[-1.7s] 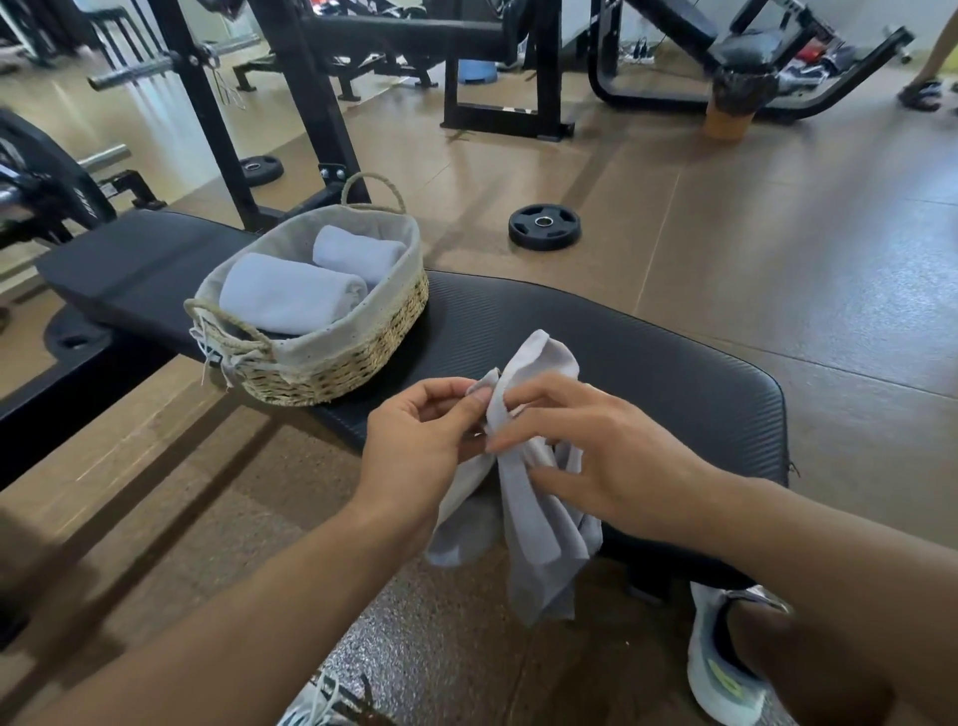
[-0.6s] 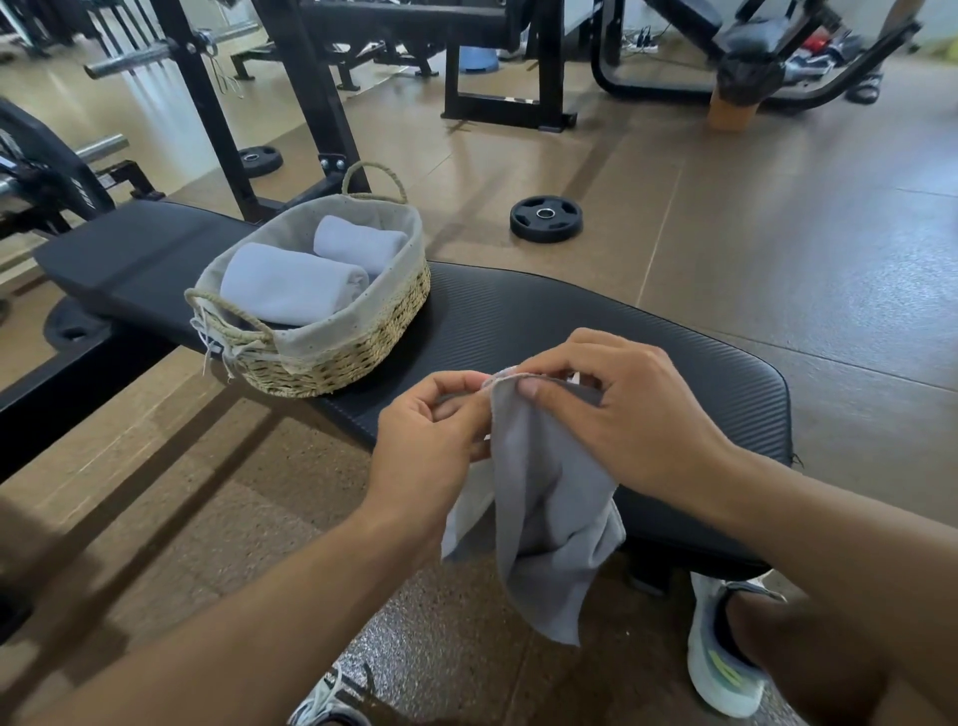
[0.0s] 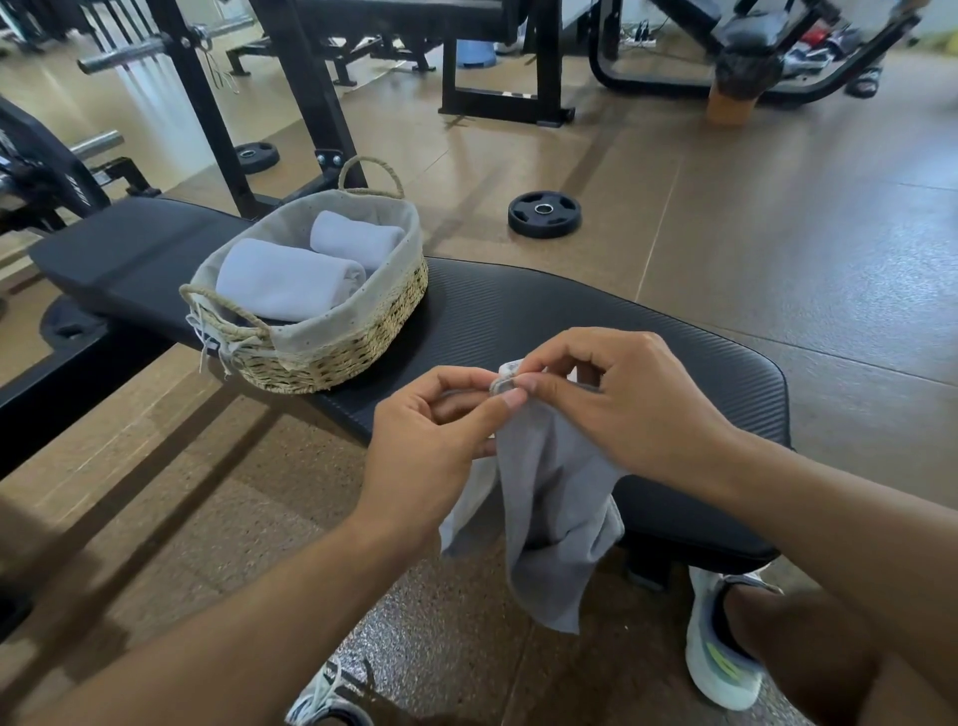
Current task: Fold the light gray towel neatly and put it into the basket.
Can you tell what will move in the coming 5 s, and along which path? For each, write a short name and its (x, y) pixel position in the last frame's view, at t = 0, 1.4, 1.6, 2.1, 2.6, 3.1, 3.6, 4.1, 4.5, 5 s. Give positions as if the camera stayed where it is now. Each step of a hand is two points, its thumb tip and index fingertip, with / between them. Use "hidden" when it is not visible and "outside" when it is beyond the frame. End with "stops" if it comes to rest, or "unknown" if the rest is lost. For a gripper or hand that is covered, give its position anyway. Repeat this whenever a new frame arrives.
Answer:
light gray towel: (545, 494) (460, 498) (489, 496) (569, 534) (571, 470) (525, 515) (547, 512) (532, 511) (511, 468) (502, 488)
left hand: (520, 397)/(503, 387) (300, 387)/(295, 389) (325, 420)/(320, 426) (365, 410)/(375, 420) (424, 328)/(432, 357) (535, 383)/(547, 391) (531, 397)/(556, 406) (526, 402)/(531, 407) (464, 358)/(470, 371) (507, 378)/(507, 402)
right hand: (519, 379)/(516, 382) (620, 442)/(674, 447) (634, 435)/(624, 423) (687, 401)/(690, 399) (694, 356)/(676, 347) (558, 443)/(535, 446) (548, 414)/(563, 413) (556, 457)/(566, 429) (595, 434)/(640, 421) (548, 485)/(528, 387)

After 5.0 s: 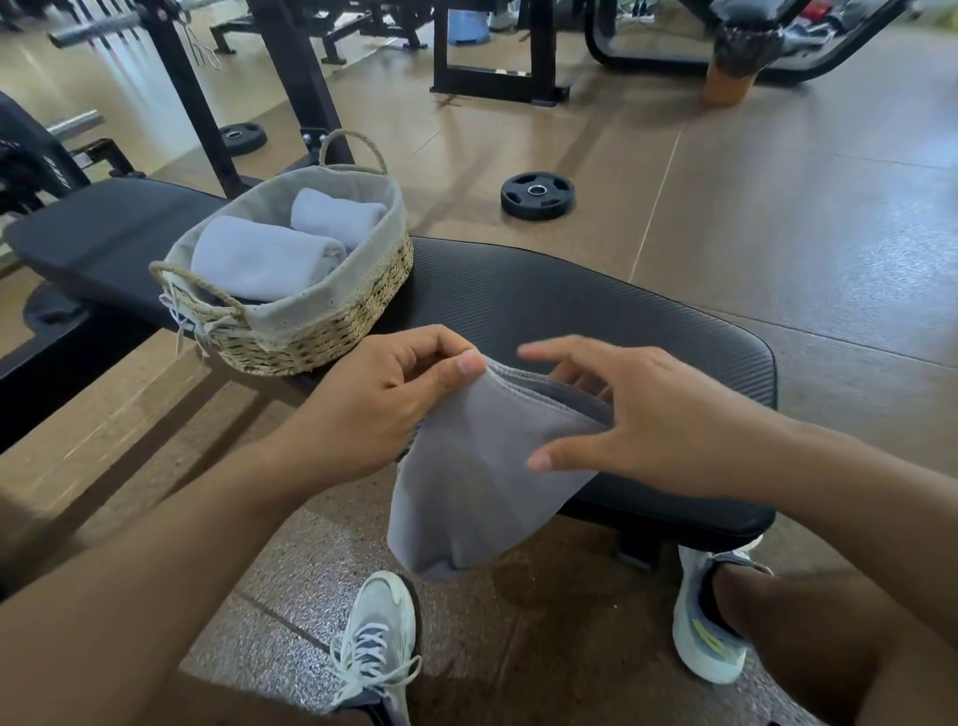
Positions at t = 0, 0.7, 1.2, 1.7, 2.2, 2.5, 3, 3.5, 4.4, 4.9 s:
light gray towel: (479, 467) (410, 547) (484, 556) (520, 449) (545, 401) (534, 401) (517, 422) (514, 433) (508, 439) (505, 445)
left hand: (483, 354)/(485, 380) (473, 457)/(464, 432) (472, 474)/(514, 419) (395, 351)/(381, 315) (389, 359)/(384, 333) (393, 383)/(395, 352) (504, 358)/(506, 326) (529, 392)/(546, 362) (522, 377)/(524, 371) (527, 385)/(535, 375)
right hand: (525, 463)/(508, 365) (507, 514)/(491, 483) (482, 568)/(478, 510) (572, 484)/(557, 449) (660, 387)/(670, 371) (651, 339)/(658, 328) (582, 381)/(567, 366) (555, 375)/(561, 360) (539, 384)/(537, 371) (537, 391)/(539, 371)

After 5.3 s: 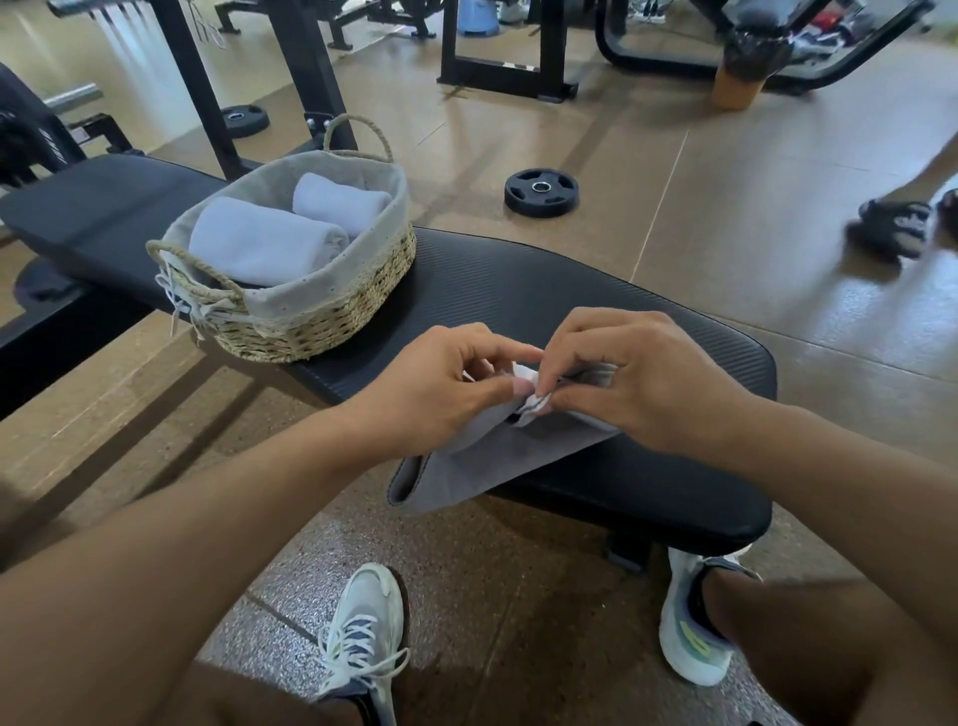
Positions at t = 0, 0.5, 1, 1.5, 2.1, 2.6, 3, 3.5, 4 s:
light gray towel: (506, 442) (506, 434) (511, 431) (548, 377) (503, 333) (503, 399) (515, 401) (523, 392) (519, 401)
left hand: (535, 383)/(550, 362) (521, 366)/(529, 367) (524, 360)/(534, 359) (413, 361)/(398, 341) (337, 263)/(344, 283) (391, 318)/(374, 323) (491, 390)/(473, 334) (490, 402)/(472, 339) (510, 424)/(474, 336)
right hand: (538, 403)/(538, 394) (536, 382)/(551, 373) (542, 363)/(560, 360) (667, 272)/(683, 278) (667, 278)/(676, 276) (645, 349)/(645, 342) (646, 414)/(682, 424) (677, 408)/(672, 400) (637, 345)/(628, 317)

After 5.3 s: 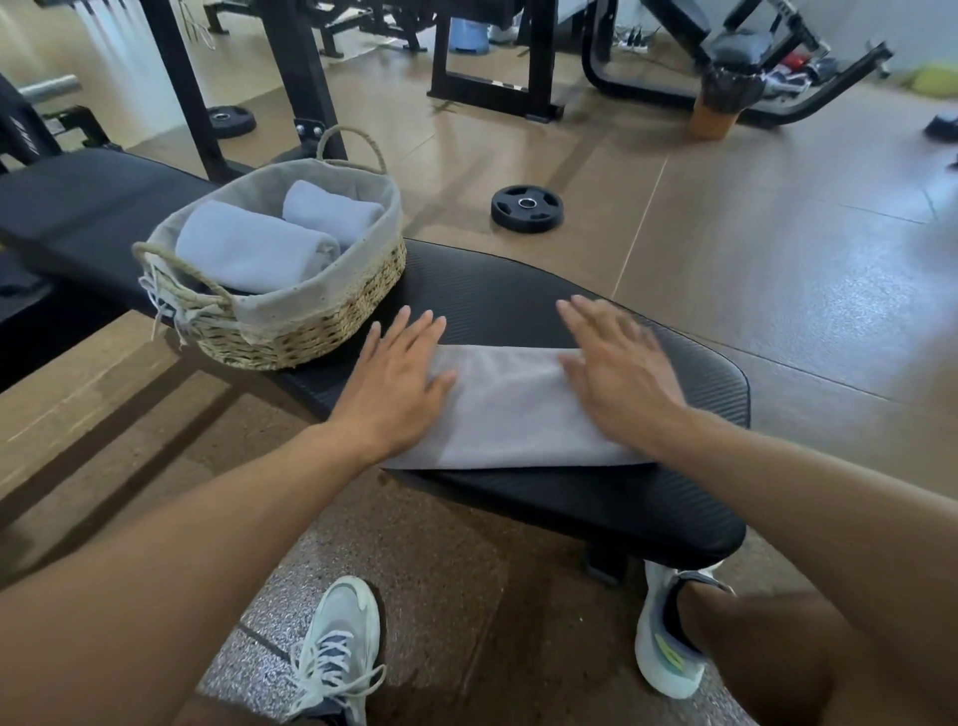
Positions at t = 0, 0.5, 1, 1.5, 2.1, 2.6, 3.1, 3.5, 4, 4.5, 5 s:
light gray towel: (506, 407) (508, 407) (526, 406) (583, 399) (547, 427) (544, 437) (550, 425) (553, 421) (566, 410) (552, 408) (557, 410)
left hand: (458, 364)/(439, 310) (447, 379)/(419, 332) (511, 412)/(506, 352) (484, 395)/(462, 341) (474, 356)/(478, 365) (485, 343)/(491, 344) (492, 392)/(500, 365) (483, 366)/(487, 370) (501, 376)/(488, 341) (478, 377)/(469, 342) (481, 384)/(471, 355)
right hand: (561, 357)/(564, 307) (574, 387)/(595, 342) (576, 365)/(585, 343) (668, 352)/(685, 347) (542, 362)/(550, 346) (487, 370)/(499, 371) (533, 414)/(539, 379) (538, 412)/(540, 382) (584, 368)/(602, 347) (575, 403)/(606, 380) (582, 424)/(609, 415)

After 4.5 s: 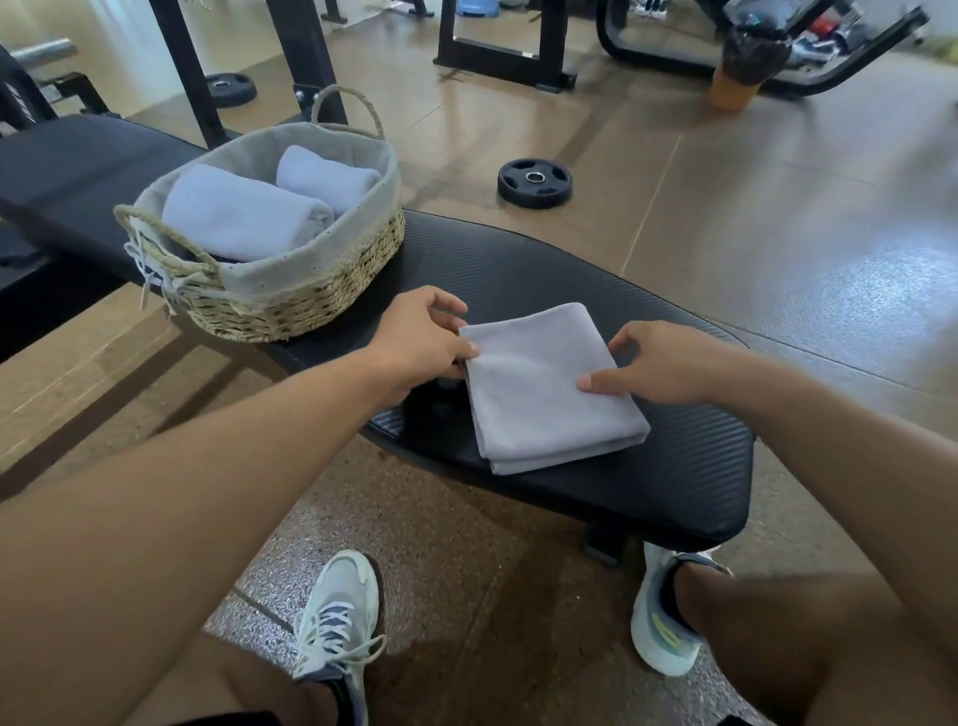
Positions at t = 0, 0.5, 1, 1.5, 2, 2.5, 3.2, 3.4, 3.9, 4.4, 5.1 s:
light gray towel: (551, 388) (556, 390) (563, 384) (519, 359) (520, 361) (520, 376) (527, 378) (517, 377) (506, 383) (477, 395) (419, 339)
left hand: (475, 354)/(467, 318) (479, 362)/(469, 331) (505, 391)/(479, 341) (461, 368)/(449, 336) (483, 345)/(469, 333) (483, 370)/(470, 333) (504, 395)/(481, 367) (543, 415)/(512, 375) (520, 421)/(504, 369) (450, 388)/(440, 349) (208, 233)/(131, 218)
right hand: (575, 383)/(608, 360) (581, 404)/(611, 395) (591, 351)/(589, 322) (559, 354)/(565, 315) (549, 370)/(566, 330) (555, 385)/(562, 342) (564, 381)/(559, 330) (556, 368)/(552, 292) (528, 387)/(507, 329) (481, 398)/(455, 324) (431, 329)/(422, 269)

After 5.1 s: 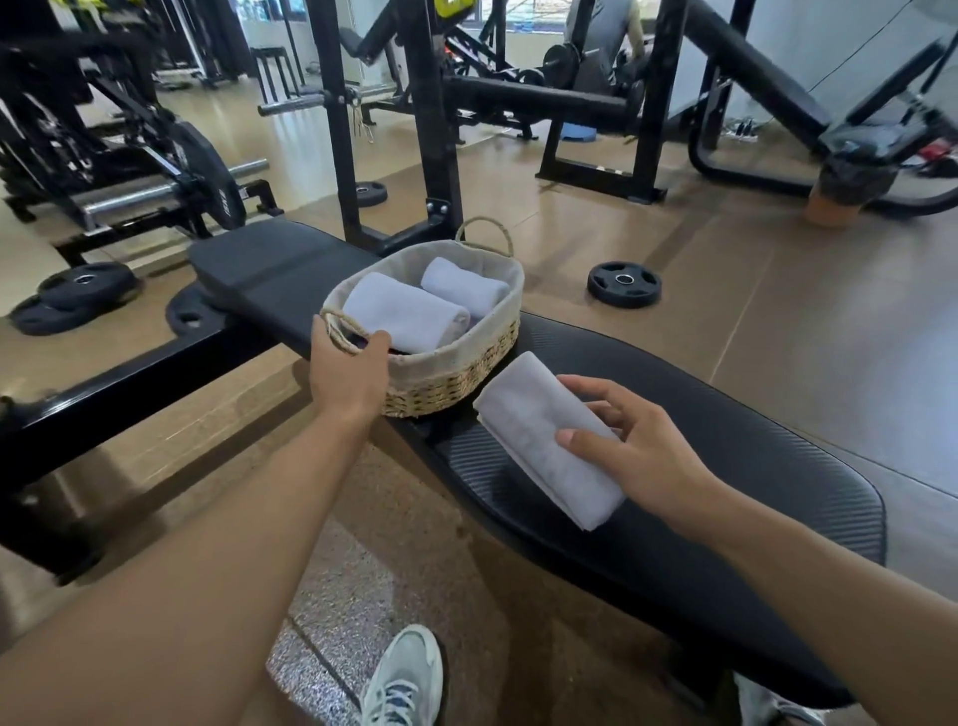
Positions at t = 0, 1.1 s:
light gray towel: (548, 439) (569, 312)
wicker basket with cloth liner: (425, 329) (511, 372)
left hand: (386, 331)/(329, 314) (523, 357)/(495, 298)
right hand: (560, 431)/(557, 379) (582, 291)/(589, 272)

